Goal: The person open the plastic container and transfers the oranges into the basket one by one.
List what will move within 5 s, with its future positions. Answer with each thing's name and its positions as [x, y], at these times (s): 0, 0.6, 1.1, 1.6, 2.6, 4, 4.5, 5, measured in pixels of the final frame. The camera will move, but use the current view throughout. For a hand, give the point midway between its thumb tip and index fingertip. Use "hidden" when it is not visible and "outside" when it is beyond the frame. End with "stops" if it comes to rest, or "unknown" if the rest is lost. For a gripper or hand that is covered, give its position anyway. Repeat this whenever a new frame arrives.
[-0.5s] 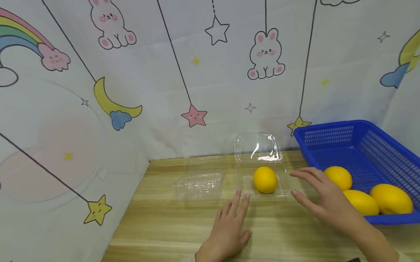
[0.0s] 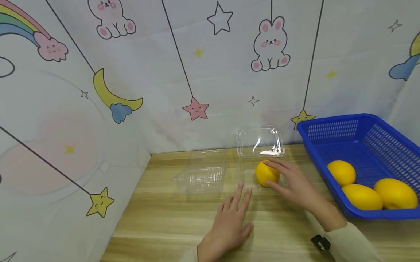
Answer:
yellow-orange citrus fruit: [267, 174] [266, 173] [267, 173] [266, 172] [283, 163] [367, 156] [368, 164] [367, 166]
right hand: [261, 171] [255, 171] [255, 173] [255, 172] [271, 166] [353, 149] [353, 158] [353, 158]

